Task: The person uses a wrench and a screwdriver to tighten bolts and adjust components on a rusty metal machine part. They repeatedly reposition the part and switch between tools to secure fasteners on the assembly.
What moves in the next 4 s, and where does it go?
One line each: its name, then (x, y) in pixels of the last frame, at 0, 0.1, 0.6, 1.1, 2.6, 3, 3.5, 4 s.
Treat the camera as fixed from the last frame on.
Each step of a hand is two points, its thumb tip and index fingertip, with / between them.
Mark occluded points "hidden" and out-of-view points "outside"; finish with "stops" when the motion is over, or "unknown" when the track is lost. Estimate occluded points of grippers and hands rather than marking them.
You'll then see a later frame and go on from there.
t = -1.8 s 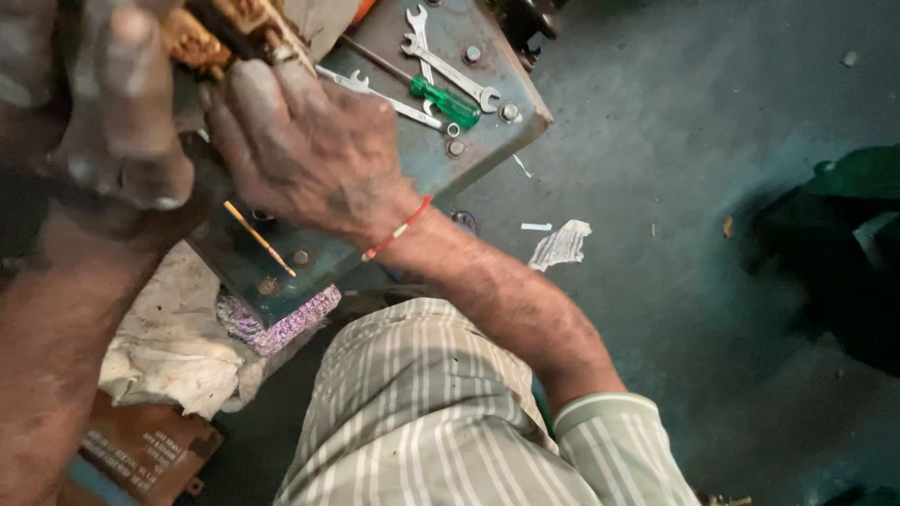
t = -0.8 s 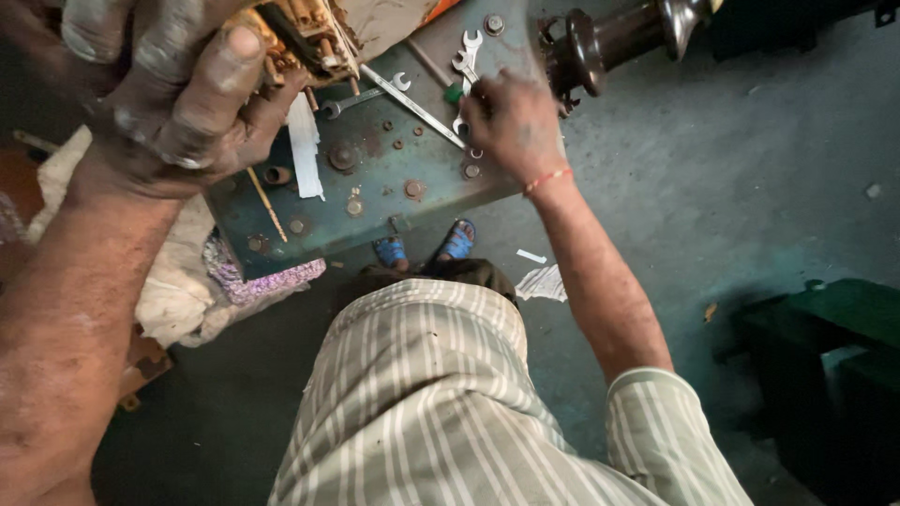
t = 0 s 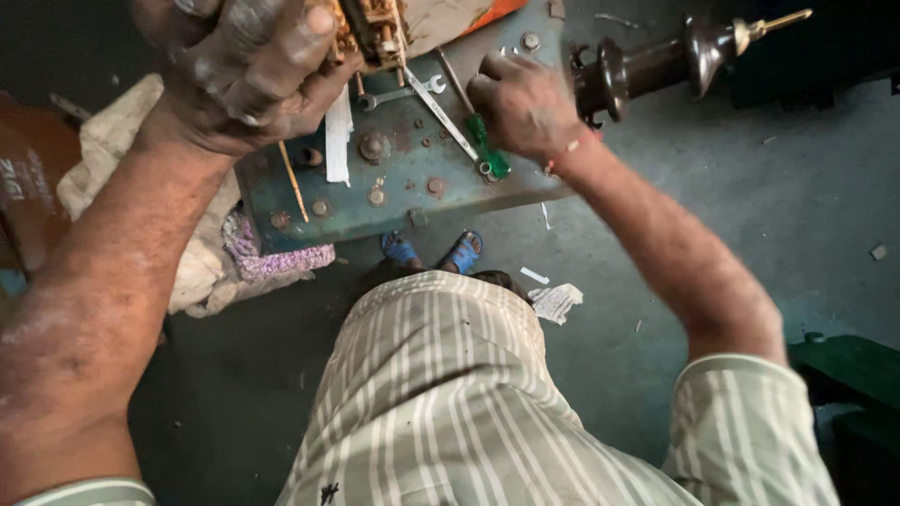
silver hex nut: hidden hidden hidden (461, 77) (446, 47) (453, 48) stops
left hand: (316, 65)/(319, 33) (312, 59)/(317, 21) (321, 55)/(320, 14) (348, 46)/(367, 6) (384, 11)/outside (387, 1)/outside (402, 10)/outside (397, 11)/outside
right hand: (473, 115)/(469, 104) (454, 127)/(452, 111) (450, 128)/(442, 119) (468, 85)/(483, 68) (441, 67)/(459, 51) (436, 68)/(458, 56) (450, 49)/(452, 69) (438, 56)/(456, 58)

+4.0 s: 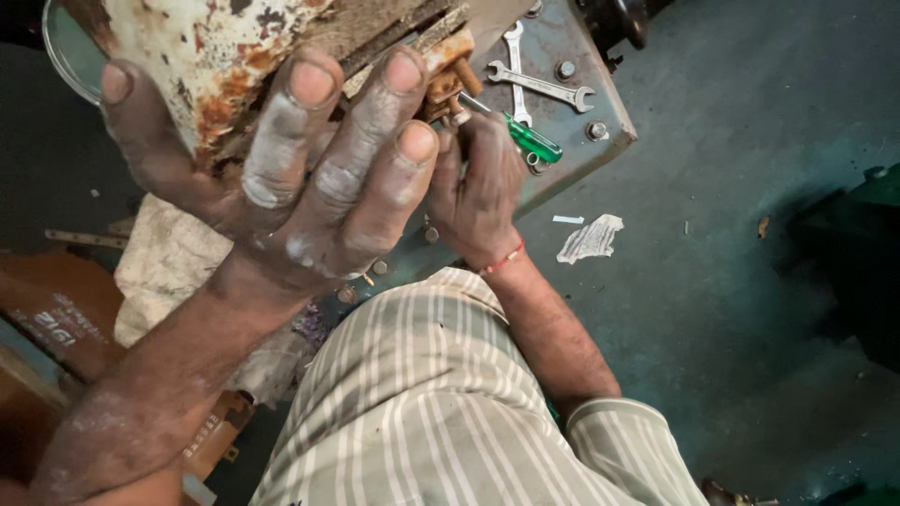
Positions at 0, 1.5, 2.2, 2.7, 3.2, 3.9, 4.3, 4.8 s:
left hand: (399, 153)/(403, 127) (399, 155)/(402, 113) (386, 144)/(410, 114) (394, 142)/(413, 110) (402, 139)/(419, 106) (397, 137)/(409, 101) (391, 128)/(434, 90) (396, 128)/(443, 90)
right hand: (440, 131)/(458, 120) (468, 114)/(455, 129) (489, 97)/(461, 119) (490, 105)/(447, 145) (482, 119)/(470, 123) (482, 102)/(462, 128) (470, 101)/(452, 131) (491, 94)/(463, 124)

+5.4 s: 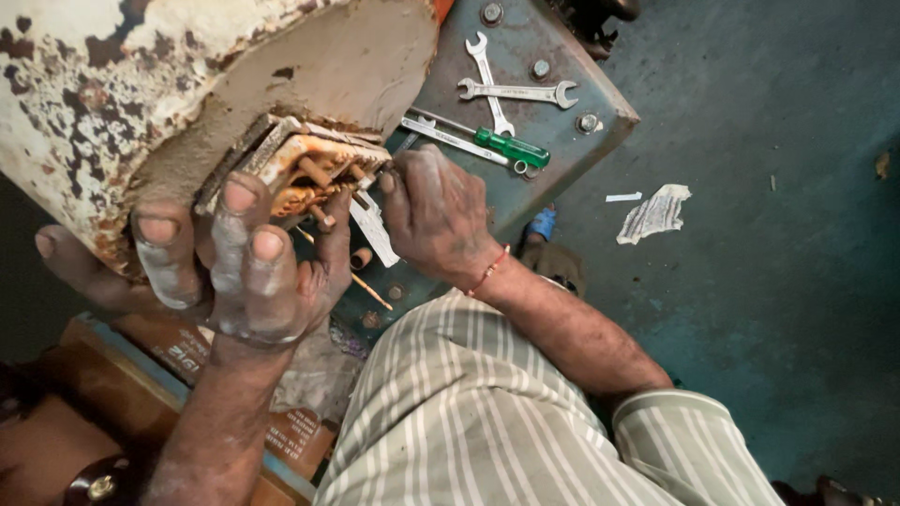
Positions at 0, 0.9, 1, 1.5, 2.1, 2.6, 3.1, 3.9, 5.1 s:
small rusty nut: hidden hidden hidden hidden hidden (431, 199) (418, 213) (391, 243) (381, 273)
left hand: (316, 224)/(273, 228) (329, 217)/(273, 231) (332, 217)/(277, 231) (327, 227)/(276, 224) (315, 221)/(270, 222) (310, 221)/(286, 228) (313, 230)/(297, 231) (327, 234)/(325, 216) (344, 292)/(329, 268)
right hand: (395, 179)/(402, 175) (392, 174)/(396, 174) (390, 179)/(403, 169) (395, 172)/(401, 172) (389, 168)/(383, 178) (465, 211)/(459, 195) (428, 184)/(431, 169) (394, 247)/(404, 230) (396, 286)/(400, 260)

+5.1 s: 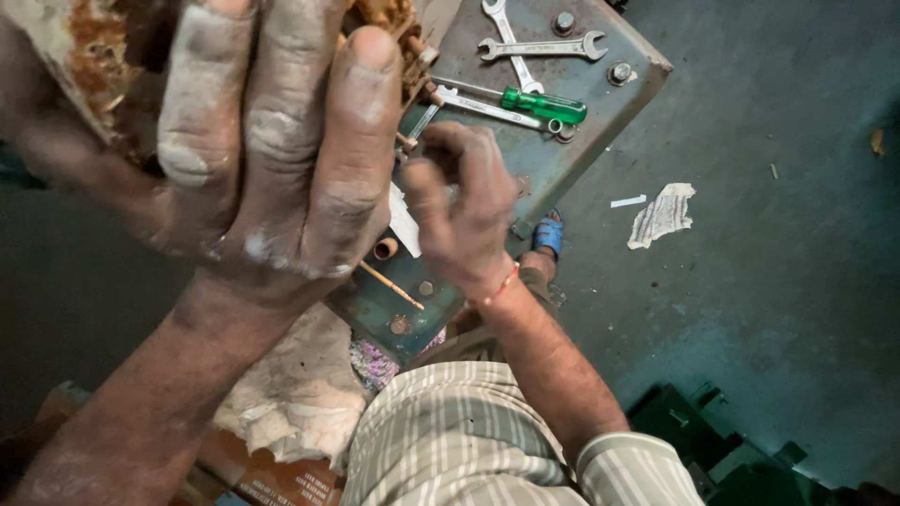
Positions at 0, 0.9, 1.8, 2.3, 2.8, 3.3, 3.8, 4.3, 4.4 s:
small rusty nut: (408, 146) (399, 150) (396, 120) hidden hidden hidden hidden hidden hidden
small rusty nut: (457, 118) (457, 118) (457, 118) (457, 118) (457, 118) (457, 118) (448, 56) outside outside
left hand: (366, 159)/(353, 70) (344, 133)/(347, 68) (348, 136)/(323, 31) (356, 59)/outside (380, 72)/outside (337, 78)/outside (379, 86)/outside outside outside
right hand: (427, 157)/(425, 154) (401, 164)/(417, 152) (392, 133)/(412, 137) (380, 117)/(401, 84) (383, 85)/(362, 108) (519, 149)/(524, 136) (489, 117)/(484, 105) outside outside

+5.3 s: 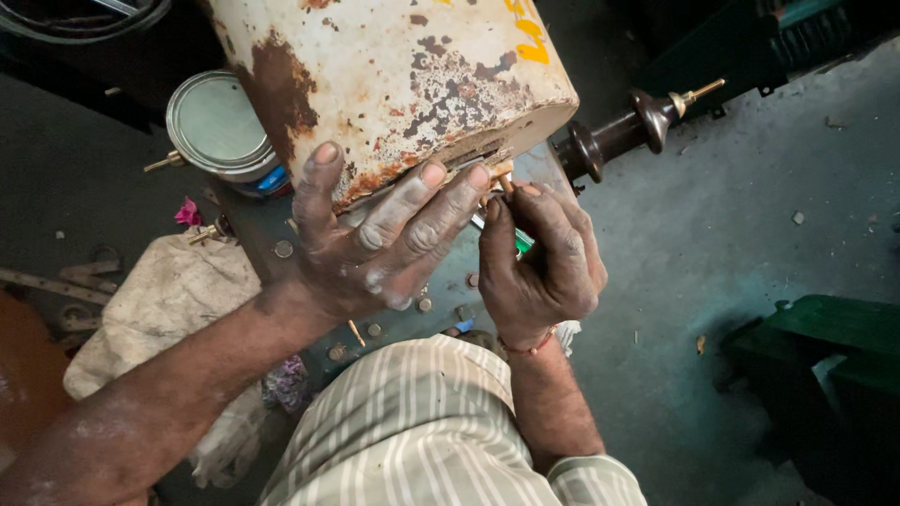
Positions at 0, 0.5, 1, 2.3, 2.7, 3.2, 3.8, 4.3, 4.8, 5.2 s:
small rusty nut: (508, 194) (505, 193) hidden hidden (539, 247) (525, 199) (516, 193) stops
left hand: (455, 229)/(470, 186) (452, 231)/(471, 188) (451, 233)/(467, 191) (448, 243)/(471, 215) (452, 237)/(473, 205) (465, 230)/(481, 185) (462, 231)/(485, 182) (473, 243)/(483, 177) (476, 249)/(481, 184) (475, 233)/(485, 181)
right hand: (500, 197)/(526, 189) (496, 199)/(524, 186) (496, 184)/(513, 185) (503, 272)/(509, 264) (532, 252)/(546, 238) (516, 205)/(541, 192) (511, 196)/(536, 187) (509, 193)/(531, 183) stops

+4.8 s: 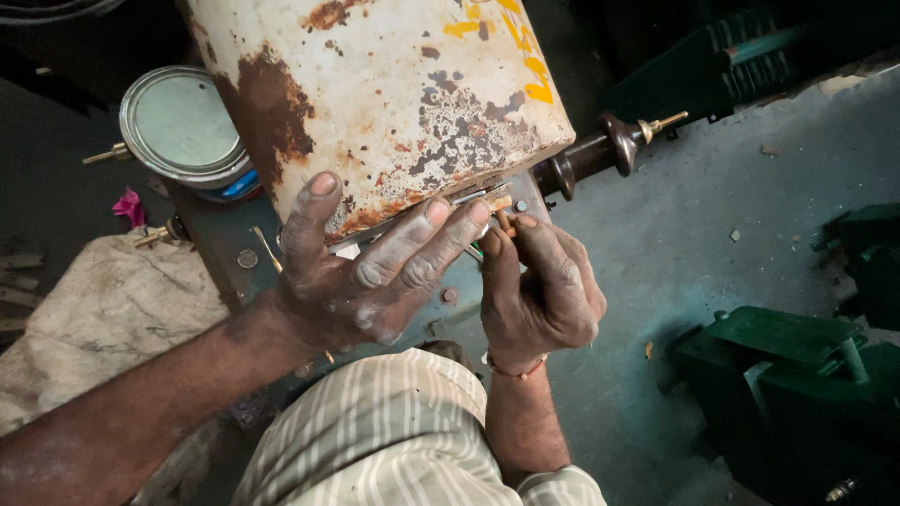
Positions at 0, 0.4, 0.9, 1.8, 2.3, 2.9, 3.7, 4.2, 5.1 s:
left hand: (465, 289)/(476, 220) (464, 270)/(481, 218) (464, 278)/(481, 222) (441, 257)/(469, 220) (444, 263)/(467, 224) (443, 260)/(466, 226) (426, 257)/(460, 230) (428, 264)/(443, 220) (446, 285)/(476, 249)
right hand: (498, 228)/(530, 218) (501, 232)/(526, 219) (505, 226)/(527, 219) (510, 221)/(505, 233) (501, 221)/(510, 231) (498, 216)/(505, 226) (530, 221)/(521, 237) (543, 245)/(572, 233) (555, 243)/(552, 249)

